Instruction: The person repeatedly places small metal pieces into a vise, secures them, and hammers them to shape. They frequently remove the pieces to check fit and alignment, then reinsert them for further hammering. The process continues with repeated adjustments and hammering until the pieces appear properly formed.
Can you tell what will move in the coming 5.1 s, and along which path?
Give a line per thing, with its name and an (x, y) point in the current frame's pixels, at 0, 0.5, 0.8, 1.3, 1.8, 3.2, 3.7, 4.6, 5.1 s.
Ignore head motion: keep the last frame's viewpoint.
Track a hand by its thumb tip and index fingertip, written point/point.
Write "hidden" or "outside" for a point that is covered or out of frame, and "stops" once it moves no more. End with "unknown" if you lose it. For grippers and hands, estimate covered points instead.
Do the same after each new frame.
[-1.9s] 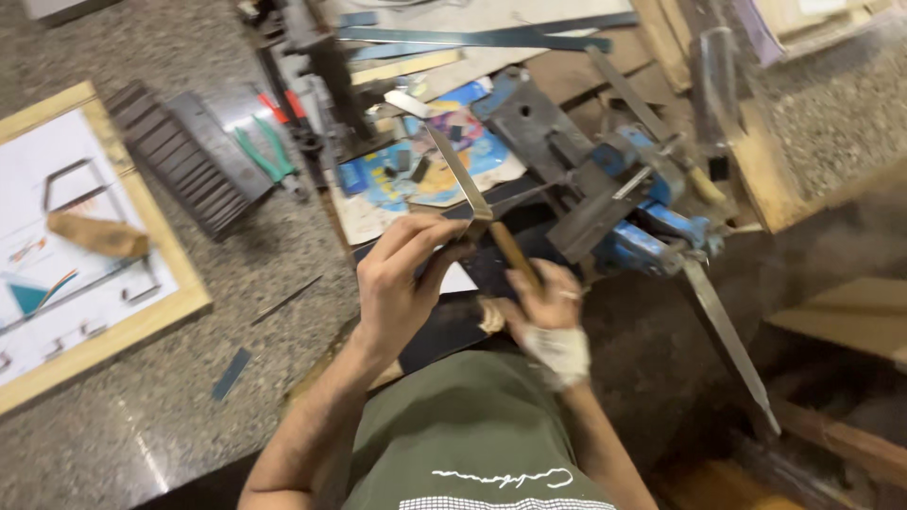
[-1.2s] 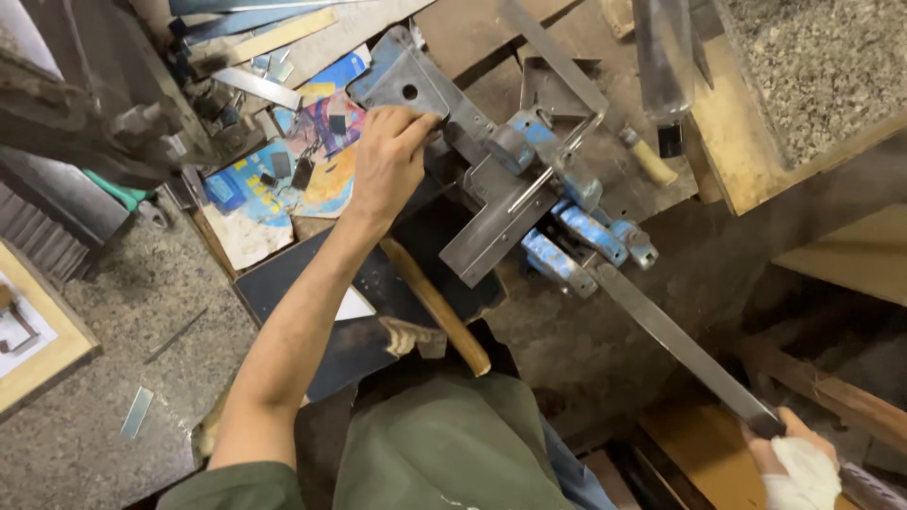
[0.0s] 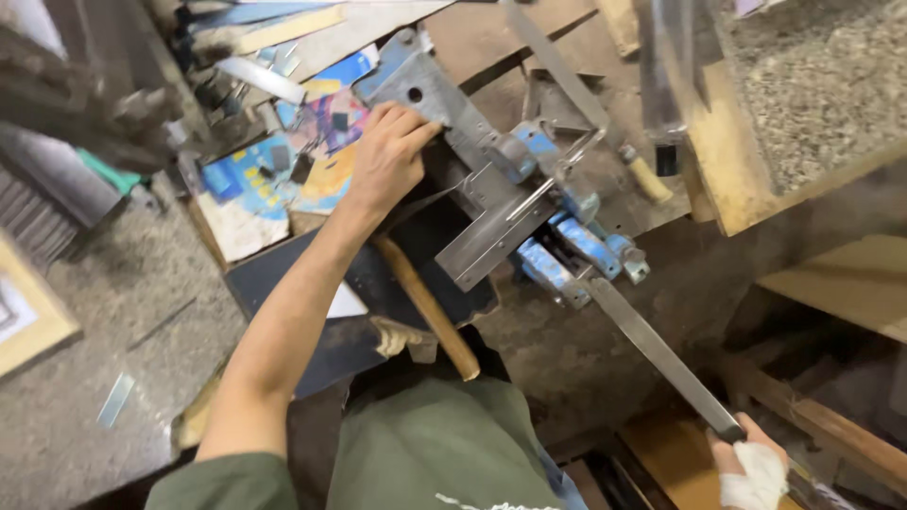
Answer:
bent steel strip: (442, 127) (418, 85) (202, 184) (55, 362) (73, 473) (154, 453) (71, 321) outside outside
white-faced plywood template block: (346, 302) (346, 302) (346, 302) (343, 302) (215, 412) (314, 394) (372, 295) stops
wooden-handled hammer: (417, 290) (417, 290) (417, 290) (417, 290) (417, 290) (417, 290) (417, 290) (86, 178) (26, 135)
long steel lever of the blue bending vise: (663, 357) (654, 334) (696, 356) stops
left hand: (420, 143)/(439, 124) (399, 144)/(400, 129) (234, 264)/(204, 230) (58, 423)/(64, 391) outside/(74, 474) outside/(153, 449) (88, 373)/(81, 337) outside outside
right hand: (709, 423)/(726, 409) (659, 376)/(689, 362) (375, 337)/(392, 302) (339, 323)/(346, 289) (200, 470)/(202, 398) (248, 479)/(291, 416) (370, 316)/(373, 291) (302, 168)/(288, 127) (305, 101)/(313, 76)

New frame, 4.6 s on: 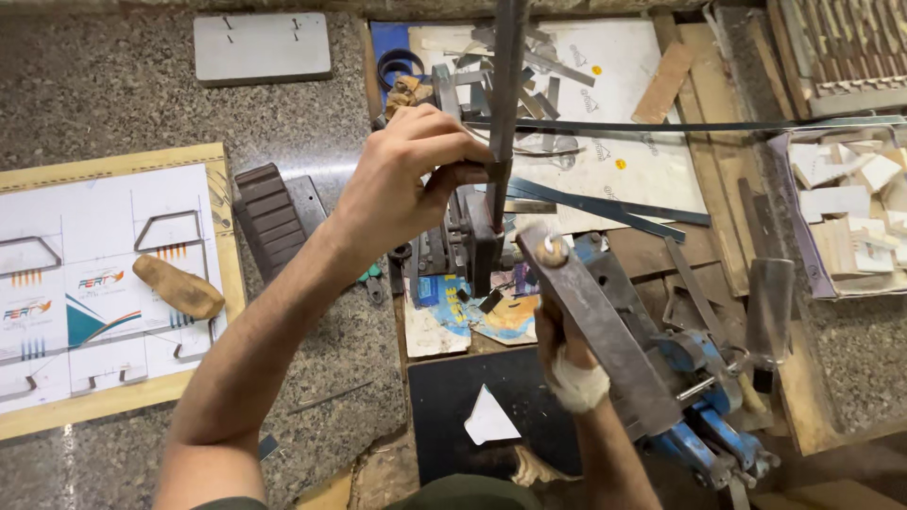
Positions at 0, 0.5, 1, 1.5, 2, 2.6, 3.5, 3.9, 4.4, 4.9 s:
bent steel strip: (496, 173) (491, 167) (482, 173) (503, 195) (462, 362) (508, 493) outside outside outside outside
white-faced plywood template block: (489, 419) (489, 419) (489, 419) (489, 419) (476, 416) (555, 467) outside outside (569, 492) outside
wooden-handled hammer: (584, 319) (576, 291) (529, 275) (546, 431) outside stops
left hand: (477, 169)/(489, 160) (461, 172)/(485, 151) (468, 161)/(483, 150) (467, 218)/(479, 206) (425, 408)/(436, 388) outside/(478, 509) outside outside outside outside
right hand: (547, 311)/(560, 285) (539, 263)/(543, 247) (527, 259)/(538, 240) (541, 403)/(557, 360) (466, 440)/(496, 406) outside/(606, 461) outside outside outside/(614, 495) outside/(584, 496)

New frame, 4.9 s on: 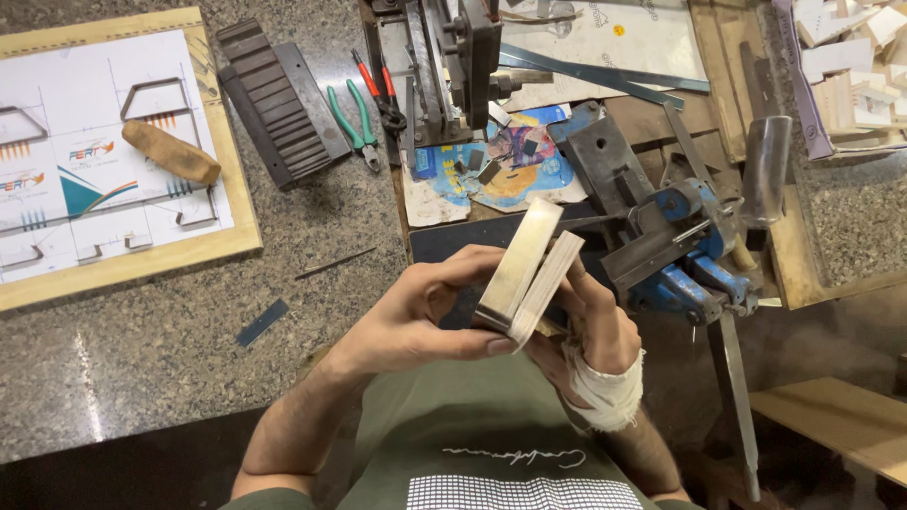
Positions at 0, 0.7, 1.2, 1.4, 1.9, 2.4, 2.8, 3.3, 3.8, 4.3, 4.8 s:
bent steel strip: (516, 269) (141, 340) (145, 459) (187, 455) (213, 388) (328, 352) (428, 261) (485, 166) (494, 14) stops
white-faced plywood template block: (547, 288) (177, 319) (195, 418) (237, 400) (265, 364) (374, 332) (458, 270) (497, 261) stops
wooden-handled hammer: (584, 224) (584, 224) (584, 224) (584, 224) (584, 224) (584, 224) (584, 224) (563, 266) (608, 188) (520, 53) (541, 52)
thin metal scriber: (336, 262) (336, 262) (323, 289) (348, 349) (372, 365) (467, 286) (462, 288) stops
left hand: (501, 355)/(529, 270) (229, 356)/(150, 333) (243, 447)/(133, 444) (277, 449)/(196, 426) (302, 426)/(202, 357) (333, 430)/(355, 309) (430, 323)/(426, 285) (457, 189)/(465, 167) (451, 20)/(471, 10) (437, 25)/(467, 4) (423, 30)/(466, 6)
right hand: (514, 323)/(573, 250) (397, 284)/(386, 261) (339, 298)/(335, 280) (368, 353)/(339, 322) (412, 371)/(375, 342) (463, 287)/(459, 268) (472, 299)/(469, 259) (548, 281)/(569, 261) (579, 232)/(577, 222) (513, 128)/(537, 84) (537, 130)/(547, 99)

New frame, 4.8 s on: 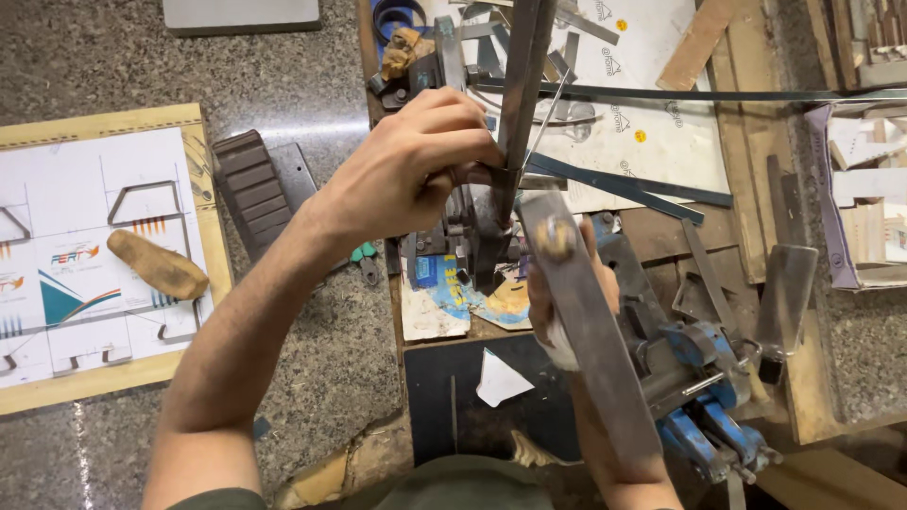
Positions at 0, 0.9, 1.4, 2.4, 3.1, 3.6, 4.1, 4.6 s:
bent steel strip: (522, 167) (404, 317) (381, 409) outside (457, 502) (477, 496) (486, 505) (499, 495)
white-faced plywood template block: (500, 380) (500, 380) (510, 399) outside outside outside outside outside
wooden-handled hammer: (581, 319) (554, 394) outside stops
left hand: (436, 175)/(489, 159) (353, 361)/(368, 338) (344, 463)/(357, 440) outside outside/(440, 507) outside outside outside
right hand: (562, 263)/(576, 225) (544, 377)/(561, 348) (509, 411)/(512, 378) outside/(554, 501) outside/(554, 491) outside outside outside/(593, 502)

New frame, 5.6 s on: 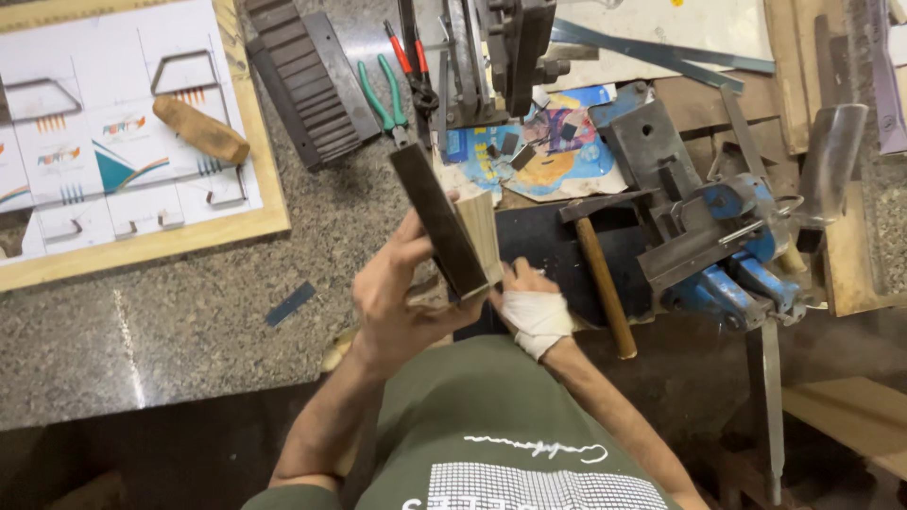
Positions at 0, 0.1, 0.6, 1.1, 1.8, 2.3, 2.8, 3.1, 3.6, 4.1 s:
bent steel strip: (441, 224) (430, 236) (377, 294) (386, 365) (409, 448) (409, 451) (407, 458) (407, 457) (366, 368) (448, 234)
white-faced plywood template block: (479, 238) (476, 246) (435, 276) (458, 312) (458, 369) (458, 367) (455, 372) (455, 371) (431, 308) (478, 232)
thin metal scriber: hidden hidden (495, 280) (579, 422) (573, 436) (573, 434) (605, 466) (608, 477) hidden hidden
left hand: (487, 286)/(445, 239) (487, 290)/(438, 250) (476, 318)/(399, 291) (450, 328)/(443, 322) (473, 372)/(424, 397) (479, 368)/(429, 390) (473, 377)/(424, 399) (479, 361)/(429, 397) (442, 342)/(428, 326) (482, 280)/(446, 247)
right hand: (494, 294)/(506, 272) (496, 298)/(501, 283) (502, 296)/(492, 273) (560, 398)/(543, 373) (528, 409)/(530, 389) (528, 418)/(527, 385) (548, 431)/(530, 372) (556, 427)/(527, 376) (542, 378)/(517, 345) (534, 270)/(525, 257)

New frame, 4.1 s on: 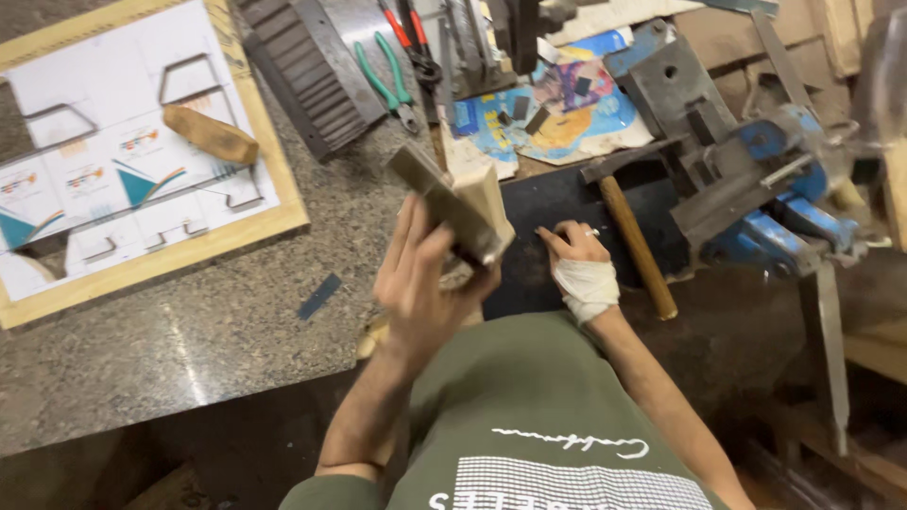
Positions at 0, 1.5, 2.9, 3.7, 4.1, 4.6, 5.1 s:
bent steel strip: (451, 210) (189, 348) (357, 408) (341, 384) (378, 349) (370, 344) (358, 356)
white-faced plywood template block: (483, 205) (489, 225) stops
wooden-handled hammer: (632, 235) (632, 235) (632, 235) (632, 235) (632, 235) (632, 235) (629, 202)
grooved steel forming block: (308, 74) (308, 74) (373, 261) (325, 277) (339, 291) (334, 281) (334, 281)
left hand: (491, 256)/(449, 224) (229, 358)/(216, 361) (392, 435)/(385, 426) (365, 427)/(359, 416) (391, 393)/(386, 383) (385, 384)/(385, 368) (373, 360)/(373, 352)
right hand: (549, 243)/(540, 230) (308, 167)/(290, 115) (388, 320)/(374, 260) (347, 340)/(336, 292) (378, 329)/(375, 299) (495, 293)/(489, 283) (626, 227)/(619, 223)

